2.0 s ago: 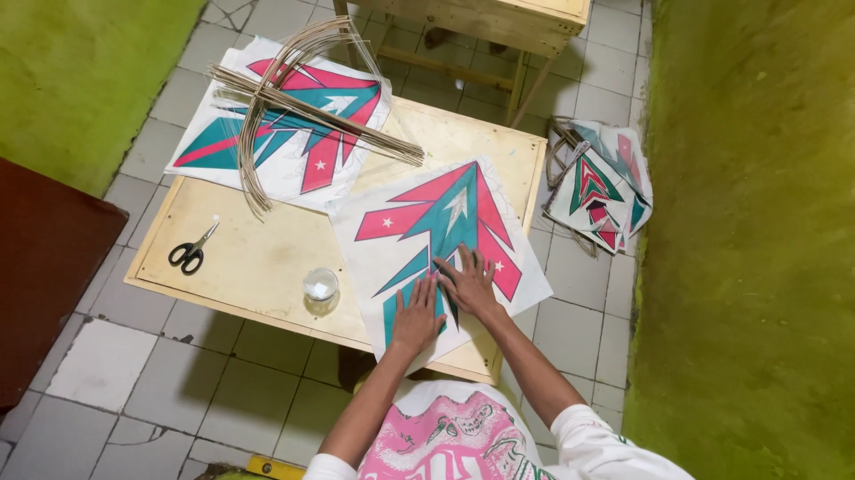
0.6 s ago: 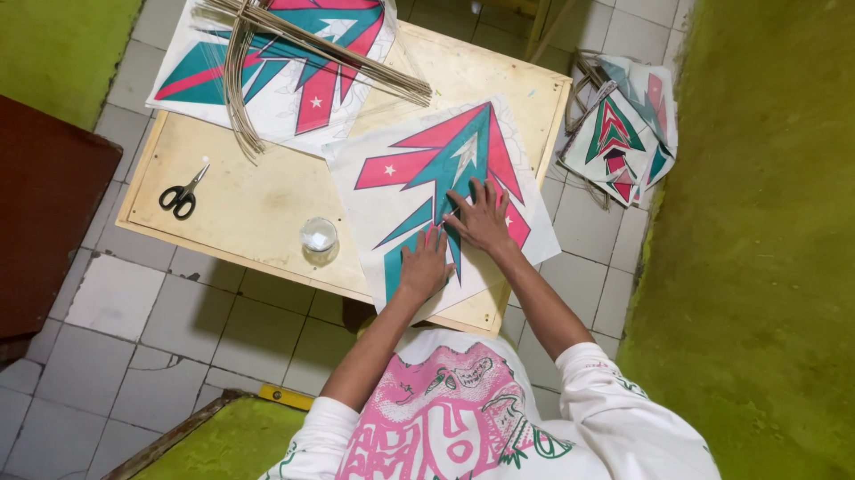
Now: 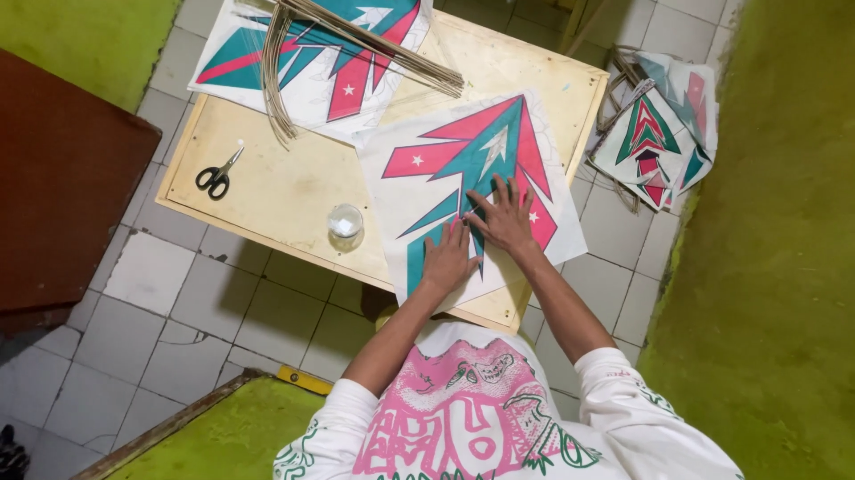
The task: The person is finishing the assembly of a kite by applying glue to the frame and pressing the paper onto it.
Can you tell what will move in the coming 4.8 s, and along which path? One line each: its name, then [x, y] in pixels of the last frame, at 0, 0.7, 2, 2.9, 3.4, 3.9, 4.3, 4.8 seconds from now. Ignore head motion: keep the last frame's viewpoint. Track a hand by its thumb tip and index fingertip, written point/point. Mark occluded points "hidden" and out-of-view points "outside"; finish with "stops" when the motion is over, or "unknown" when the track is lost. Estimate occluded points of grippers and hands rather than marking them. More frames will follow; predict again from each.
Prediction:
left hand: [482, 257]/[468, 228] [481, 259]/[465, 231] [478, 261]/[465, 232] [477, 242]/[468, 221] [482, 251]/[469, 212] [475, 262]/[462, 224] [449, 300]/[424, 270] [415, 308]/[400, 309]
right hand: [464, 216]/[468, 192] [469, 204]/[471, 183] [478, 191]/[483, 161] [484, 175]/[494, 153] [481, 168]/[497, 144] [475, 178]/[491, 154] [444, 267]/[445, 240] [433, 294]/[434, 265]

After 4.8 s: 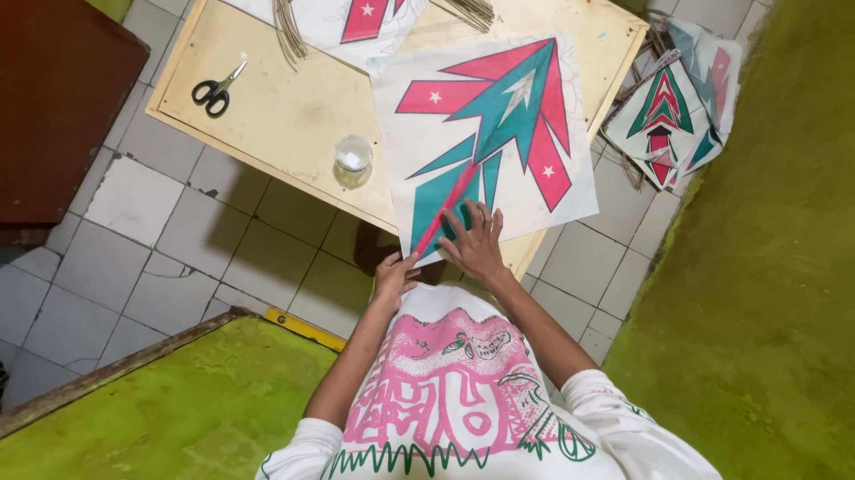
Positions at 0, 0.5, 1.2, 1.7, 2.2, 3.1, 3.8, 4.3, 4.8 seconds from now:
left hand: [416, 253]/[400, 254] [418, 251]/[411, 252] [422, 254]/[418, 253] [423, 254]/[418, 255] [423, 254]/[419, 254] [429, 257]/[428, 255] [428, 253]/[425, 254] [424, 257]/[418, 256] [424, 255]/[416, 256]
right hand: [438, 238]/[443, 209] [436, 246]/[441, 216] [448, 225]/[454, 191] [446, 225]/[455, 193] [454, 220]/[468, 191] [477, 206]/[456, 194] [497, 210]/[470, 201] [479, 264]/[487, 279] [437, 234]/[449, 201]

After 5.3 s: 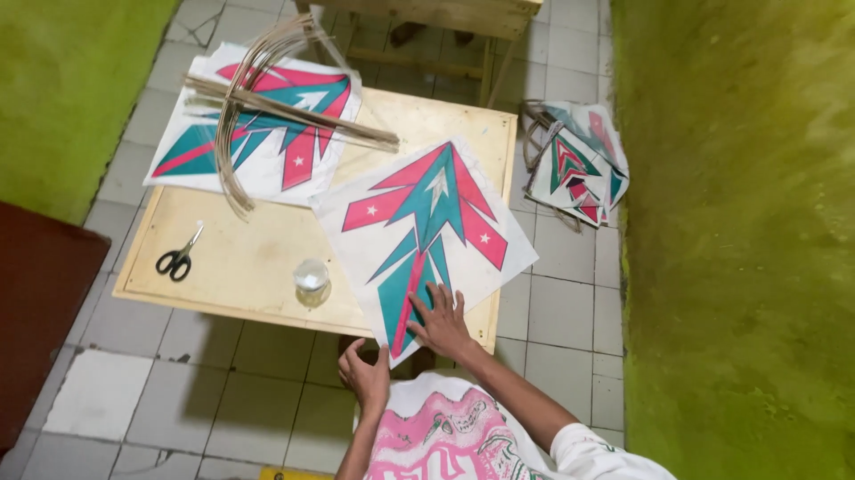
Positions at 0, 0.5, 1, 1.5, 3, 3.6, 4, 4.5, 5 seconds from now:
white paper kite with teal and pink jet design: [426, 233] [426, 232] [425, 229] [422, 230] [420, 229] [420, 229] [431, 231] [445, 237] [436, 205]
left hand: [385, 349]/[366, 343] [416, 341]/[407, 312] [396, 342]/[411, 304] [396, 338]/[419, 308] [369, 331]/[417, 287] [406, 314]/[415, 266] [434, 257]/[429, 234] [452, 214]/[438, 206] [419, 179]/[445, 206]
right hand: [408, 322]/[410, 292] [410, 319]/[412, 293] [400, 329]/[414, 296] [399, 338]/[419, 320] [395, 339]/[393, 357] [400, 345]/[405, 352] [427, 351]/[428, 355] [479, 352]/[473, 361] [379, 277]/[391, 283]

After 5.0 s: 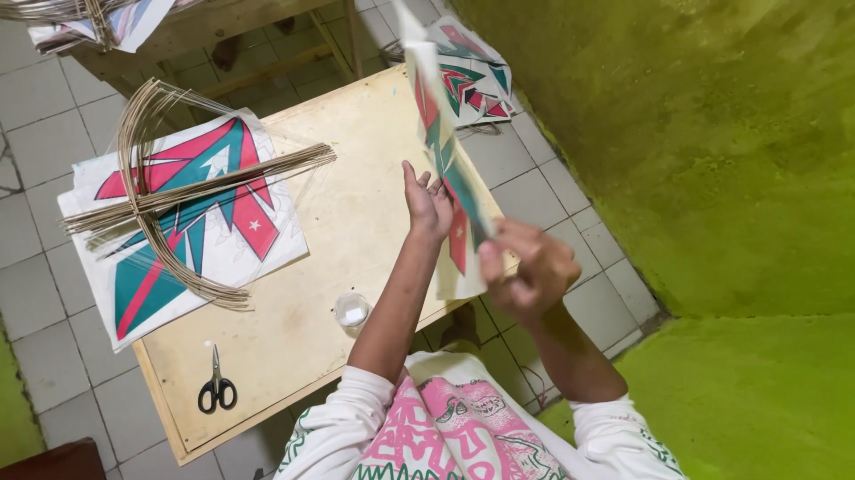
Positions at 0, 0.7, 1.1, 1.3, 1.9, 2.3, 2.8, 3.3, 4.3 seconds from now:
white paper kite with teal and pink jet design: [448, 167] [414, 189] [404, 202] [398, 210] [409, 216] [413, 213] [428, 211] stops
left hand: [402, 160]/[427, 171] [366, 178]/[403, 182] [322, 186]/[368, 184] [293, 197]/[342, 191] [301, 224]/[297, 225] [315, 244]/[308, 236] [331, 242]/[322, 233] [311, 244]/[303, 232] [361, 331]/[336, 298]
right hand: [481, 245]/[492, 242] [444, 324]/[445, 322] [443, 310]/[446, 305] [444, 321]/[451, 308] [459, 325]/[477, 302] [476, 300]/[485, 299] [483, 300]/[494, 297] [476, 303]/[486, 299] [372, 329]/[359, 312]

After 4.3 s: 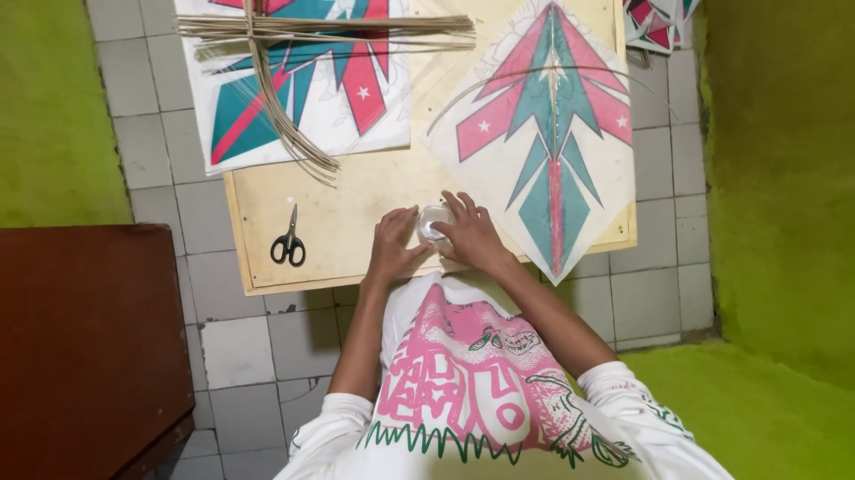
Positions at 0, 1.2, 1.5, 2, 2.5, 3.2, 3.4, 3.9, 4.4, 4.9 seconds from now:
left hand: [430, 248]/[417, 206] [420, 164]/[424, 149] [425, 163]/[419, 140] stops
right hand: [442, 251]/[436, 229] [445, 159]/[439, 125] [438, 162]/[430, 130] [439, 163]/[428, 137] [432, 160]/[428, 140] [435, 159]/[428, 143] [435, 154]/[433, 137] [434, 146]/[438, 134] [441, 242]/[441, 228] [437, 243]/[444, 230]

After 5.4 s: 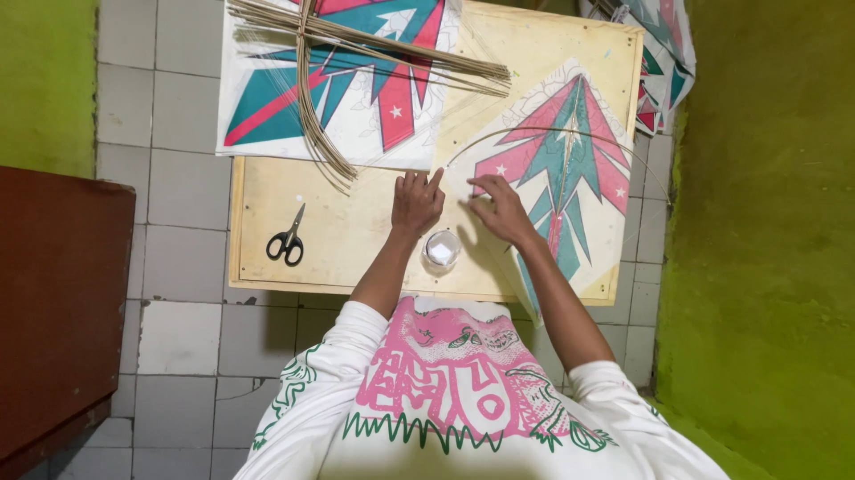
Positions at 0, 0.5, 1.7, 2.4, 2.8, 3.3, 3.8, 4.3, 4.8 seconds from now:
right hand: [470, 204]/[467, 182] [470, 187]/[458, 166] [454, 183]/[455, 166] [473, 182]/[455, 166] [470, 178]/[454, 155] [468, 183]/[451, 160] [587, 231]/[624, 222] [550, 303]/[552, 308] [546, 314]/[555, 315]

